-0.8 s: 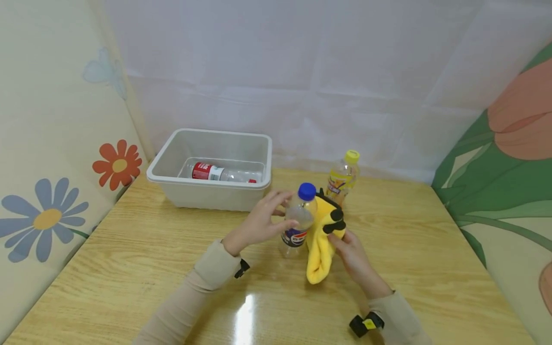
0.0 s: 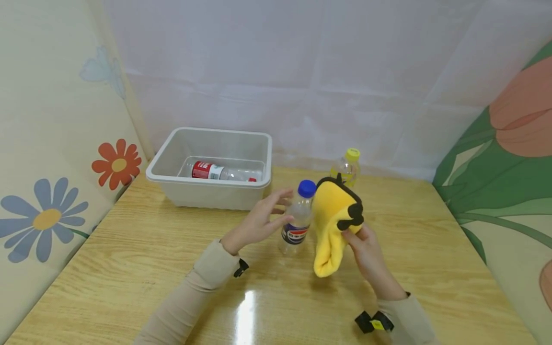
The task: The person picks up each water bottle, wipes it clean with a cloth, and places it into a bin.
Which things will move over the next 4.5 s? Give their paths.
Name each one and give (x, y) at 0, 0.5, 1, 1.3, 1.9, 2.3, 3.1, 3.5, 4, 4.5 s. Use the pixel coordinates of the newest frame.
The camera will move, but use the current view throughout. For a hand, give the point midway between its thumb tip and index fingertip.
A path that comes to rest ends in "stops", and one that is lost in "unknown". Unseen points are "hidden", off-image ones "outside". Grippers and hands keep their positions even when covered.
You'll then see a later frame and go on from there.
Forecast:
yellow cloth with black trim: (334, 222) (335, 217) (337, 209) (336, 208) (330, 209) (326, 210) (322, 211) (322, 214) (318, 221) (316, 229)
right hand: (346, 226) (346, 221) (348, 217) (346, 217) (339, 218) (334, 216) (329, 212) (328, 216) (323, 224) (318, 227)

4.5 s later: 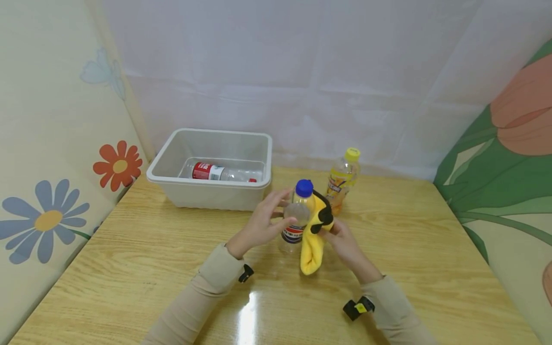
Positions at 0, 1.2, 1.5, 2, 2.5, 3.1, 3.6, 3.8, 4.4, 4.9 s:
yellow cloth with black trim: (316, 229) (317, 235) (322, 228) (328, 217) (329, 212) (330, 206) (326, 204) (324, 204) (323, 206) (322, 210)
right hand: (318, 227) (323, 230) (329, 227) (339, 221) (339, 218) (339, 211) (334, 210) (332, 210) (329, 209) (328, 213)

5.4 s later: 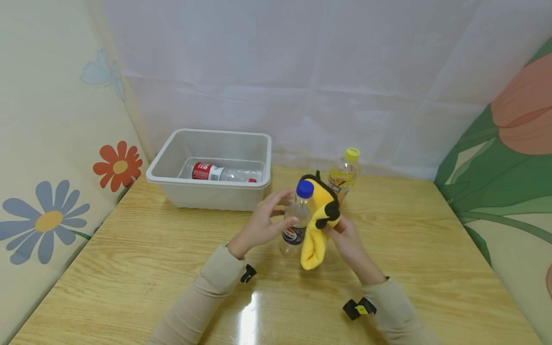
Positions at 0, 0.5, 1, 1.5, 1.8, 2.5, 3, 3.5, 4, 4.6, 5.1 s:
yellow cloth with black trim: (318, 220) (316, 228) (314, 235) (314, 239) (317, 237) (324, 225) (329, 218) (333, 210) (333, 204) (327, 205) (324, 207)
right hand: (325, 222) (320, 227) (319, 232) (317, 232) (322, 231) (333, 227) (339, 221) (343, 214) (343, 211) (336, 211) (333, 214)

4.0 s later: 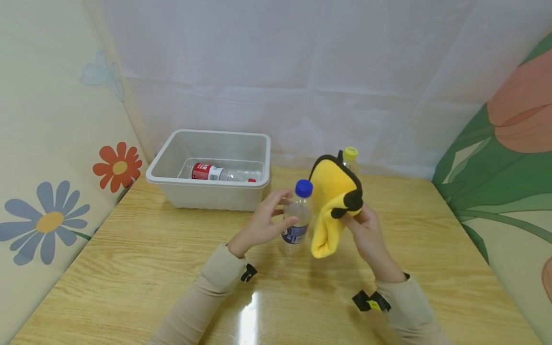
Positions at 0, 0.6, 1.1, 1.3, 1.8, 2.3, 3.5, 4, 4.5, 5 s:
yellow cloth with black trim: (332, 202) (327, 203) (324, 205) (323, 206) (321, 216) (317, 228) (318, 236) (324, 226) (329, 216) (331, 209)
right hand: (342, 209) (335, 209) (332, 212) (331, 212) (327, 218) (321, 226) (324, 230) (332, 227) (339, 220) (340, 213)

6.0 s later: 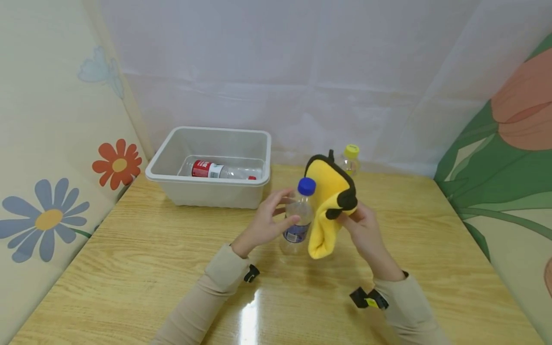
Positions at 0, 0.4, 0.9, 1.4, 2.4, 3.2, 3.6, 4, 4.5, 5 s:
yellow cloth with black trim: (329, 202) (325, 203) (323, 208) (320, 217) (316, 234) (319, 233) (324, 226) (328, 214) (332, 205) (334, 200)
right hand: (339, 210) (334, 207) (330, 209) (326, 217) (321, 228) (324, 226) (331, 224) (338, 215) (342, 210) (345, 206)

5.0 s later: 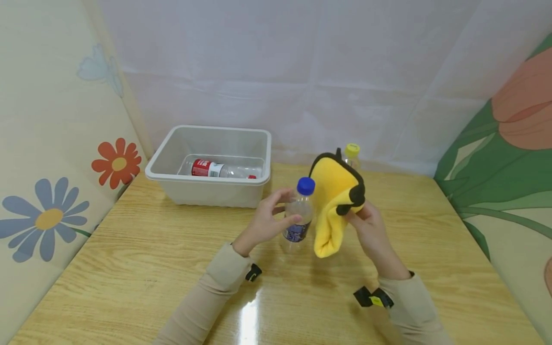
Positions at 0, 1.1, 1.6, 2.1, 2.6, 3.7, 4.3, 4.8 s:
yellow cloth with black trim: (334, 200) (325, 202) (323, 209) (318, 225) (316, 236) (329, 217) (332, 204) (332, 198)
right hand: (345, 206) (333, 206) (331, 213) (322, 225) (322, 230) (339, 219) (342, 211) (342, 205)

